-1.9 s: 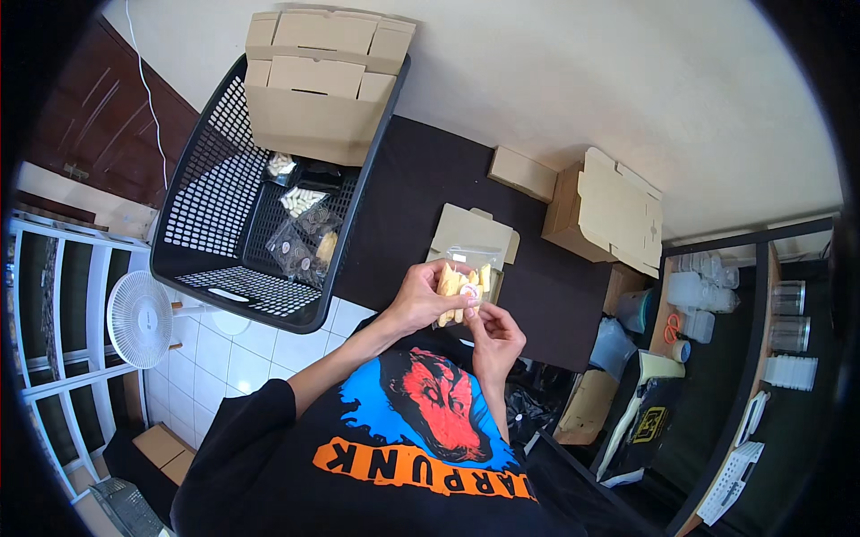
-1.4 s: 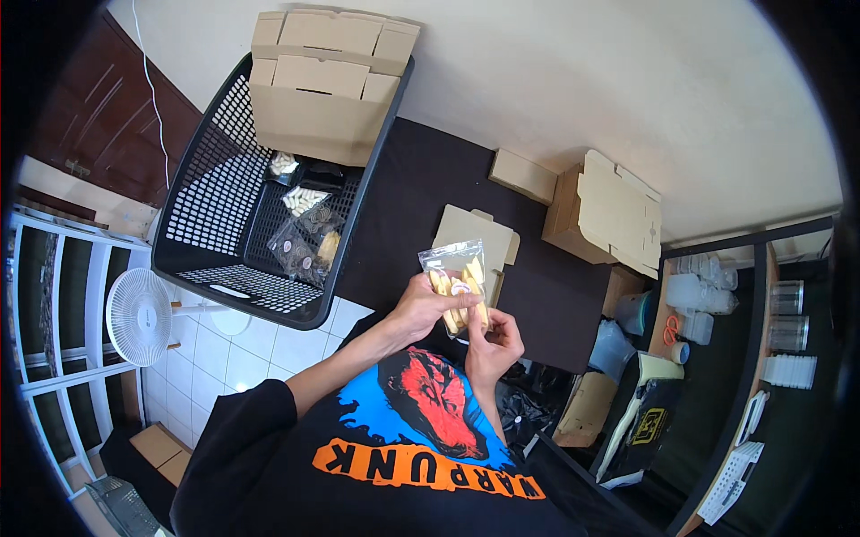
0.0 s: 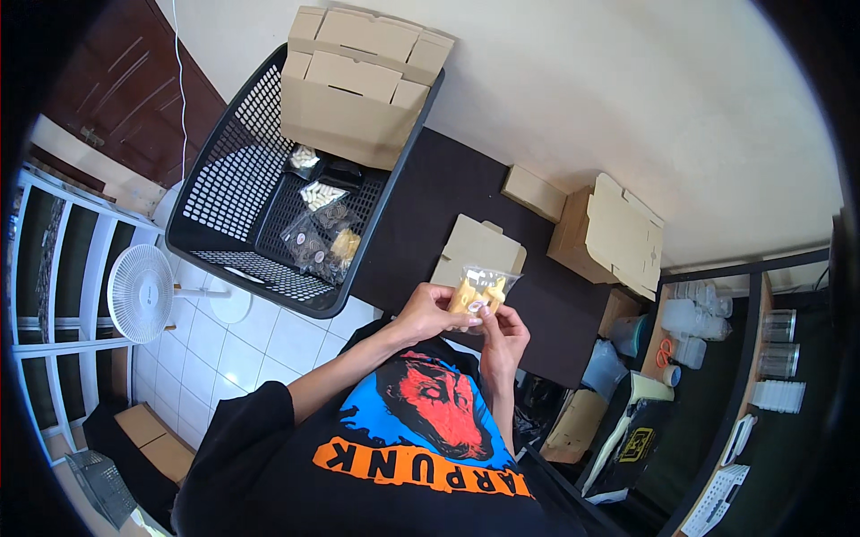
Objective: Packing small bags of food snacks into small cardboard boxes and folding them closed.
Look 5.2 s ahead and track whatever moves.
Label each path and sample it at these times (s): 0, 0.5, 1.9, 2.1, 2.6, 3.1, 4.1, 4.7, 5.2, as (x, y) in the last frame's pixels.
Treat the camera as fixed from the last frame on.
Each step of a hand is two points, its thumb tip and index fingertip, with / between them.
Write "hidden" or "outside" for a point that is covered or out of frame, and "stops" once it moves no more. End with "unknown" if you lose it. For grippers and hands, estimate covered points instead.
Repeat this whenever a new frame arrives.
clear bag of yellow snack sticks: (478, 295) (475, 287) (503, 280) (504, 278) (500, 286) (493, 298) (475, 322) (466, 308) (473, 306)
left hand: (475, 322)/(471, 304) (470, 304)/(471, 290) (499, 292)/(500, 287) (500, 288)/(501, 280) (493, 285)/(491, 275) (482, 293)/(476, 293) (478, 300)/(479, 298) (480, 284)/(473, 263) (481, 282)/(485, 281)
right hand: (487, 309)/(487, 305) (483, 313)/(488, 300) (502, 301)/(520, 295) (503, 303)/(520, 292) (492, 307)/(504, 293) (485, 312)/(495, 295) (484, 317)/(490, 305) (483, 309)/(503, 285) (491, 300)/(504, 291)

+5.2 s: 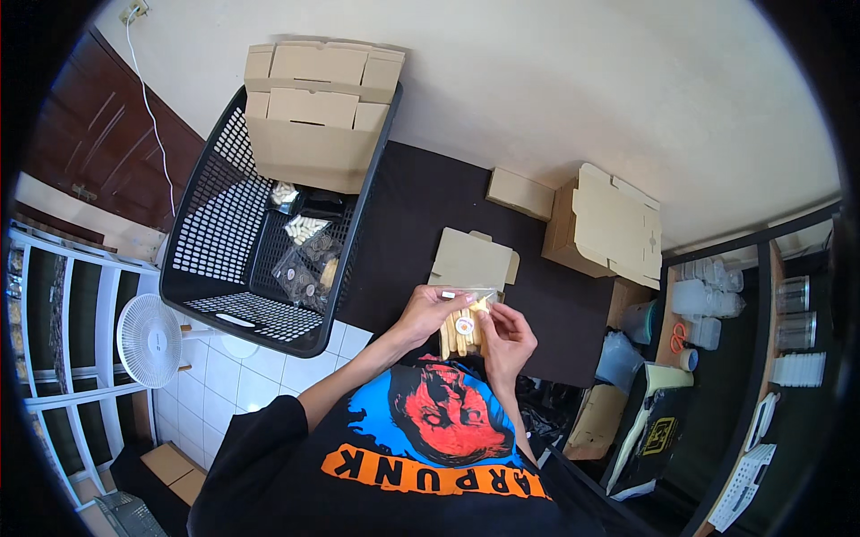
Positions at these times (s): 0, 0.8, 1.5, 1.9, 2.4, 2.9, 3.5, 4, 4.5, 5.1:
clear bag of yellow snack sticks: (464, 322) (464, 310) (463, 304) (459, 316) (464, 316) (458, 322) (460, 314) (462, 300) (457, 305) (457, 298)
left hand: (468, 296)/(474, 295) (472, 291)/(474, 281) (482, 298)/(477, 284) (480, 297)/(477, 286) (477, 301)/(478, 288) (475, 310)/(472, 284) (476, 300)/(469, 265) (474, 297)/(460, 242) (458, 311)/(457, 297) (429, 303)/(415, 294)
right hand: (481, 314)/(494, 302) (485, 305)/(490, 303) (483, 310)/(492, 295) (491, 303)/(506, 275) (489, 301)/(491, 293) (488, 299)/(503, 282) (485, 291)/(500, 267) (489, 300)/(497, 288) (473, 316)/(477, 307) (467, 309)/(474, 310)

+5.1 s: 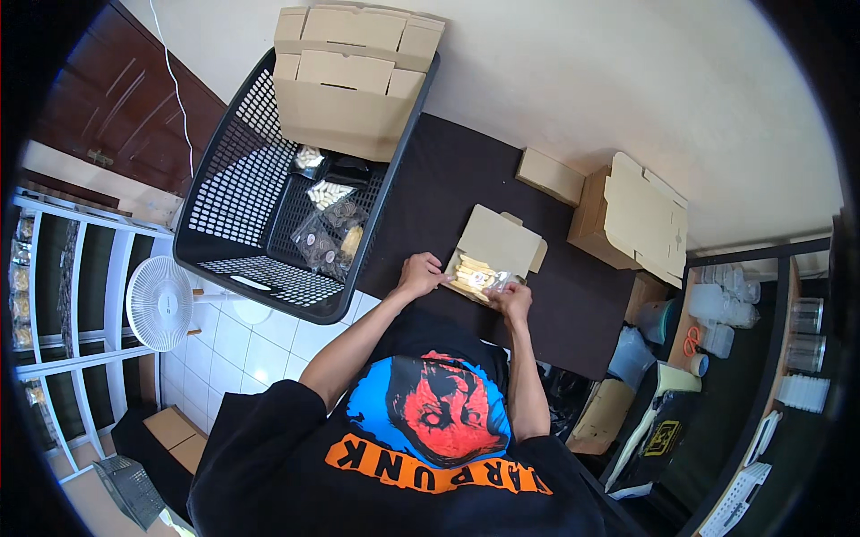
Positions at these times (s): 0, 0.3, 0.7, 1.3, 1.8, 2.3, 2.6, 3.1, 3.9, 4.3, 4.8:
clear bag of white snacks: (328, 195) (328, 195) (328, 195) (328, 195) (328, 195) (328, 195) (343, 189) (320, 184) (509, 271) (532, 314) (525, 291)
left hand: (451, 279)/(437, 269) (456, 279)/(443, 264) (475, 309)/(484, 274) (466, 314)/(486, 274) (475, 292)/(488, 259) (336, 146)/(332, 147) (343, 208)/(336, 187) (317, 198)/(306, 172) (492, 262)/(494, 244) (524, 306)/(533, 289) (504, 287)/(512, 277)
right hand: (488, 288)/(495, 290) (476, 289)/(486, 291) (486, 291)/(505, 275) (475, 316)/(490, 292) (482, 306)/(482, 298) (481, 284)/(484, 283) (499, 316)/(501, 317) (497, 323)/(498, 322) (565, 276)/(557, 256) (553, 299)/(548, 289) (543, 294)/(538, 291)

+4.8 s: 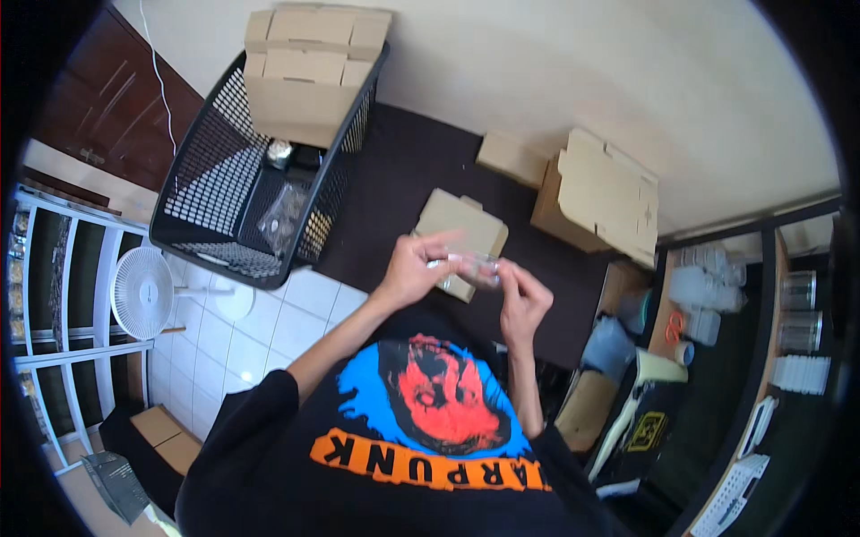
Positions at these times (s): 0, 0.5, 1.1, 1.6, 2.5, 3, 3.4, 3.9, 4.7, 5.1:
clear bag of white snacks: (469, 267) (452, 273) (453, 273) (460, 274) (438, 293) (438, 293) (438, 293) hidden hidden hidden
small cardboard mailer box: (456, 239) (456, 239) (456, 239) (456, 239) (450, 263) (435, 284) (442, 285) stops
left hand: (459, 271)/(467, 262) (448, 274)/(442, 264) (446, 284)/(435, 276) (447, 282)/(457, 264) (428, 230)/(425, 210) (401, 262)/(409, 246) (397, 277)/(411, 255) (413, 297)/(432, 265) (416, 298)/(442, 276) (416, 299)/(442, 276)
right hand: (500, 278)/(495, 275) (463, 259)/(467, 237) (484, 288)/(487, 283) (462, 299)/(461, 290) (492, 259)/(500, 252) (480, 289)/(482, 280) (479, 303)/(484, 282) (446, 316)/(456, 284) (447, 310)/(450, 288) (447, 313)/(449, 290)

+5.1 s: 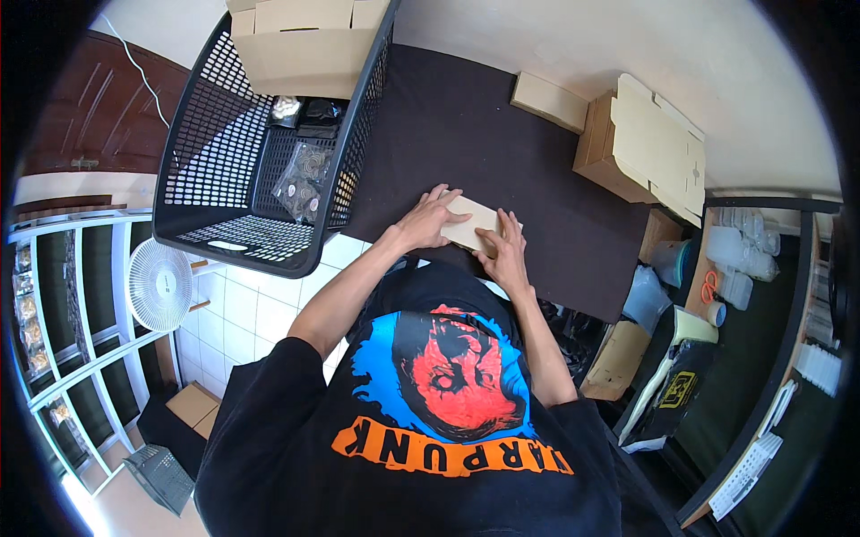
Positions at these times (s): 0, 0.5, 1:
left hand: (443, 243)/(471, 216) (455, 245)/(470, 195) (446, 245)/(473, 212)

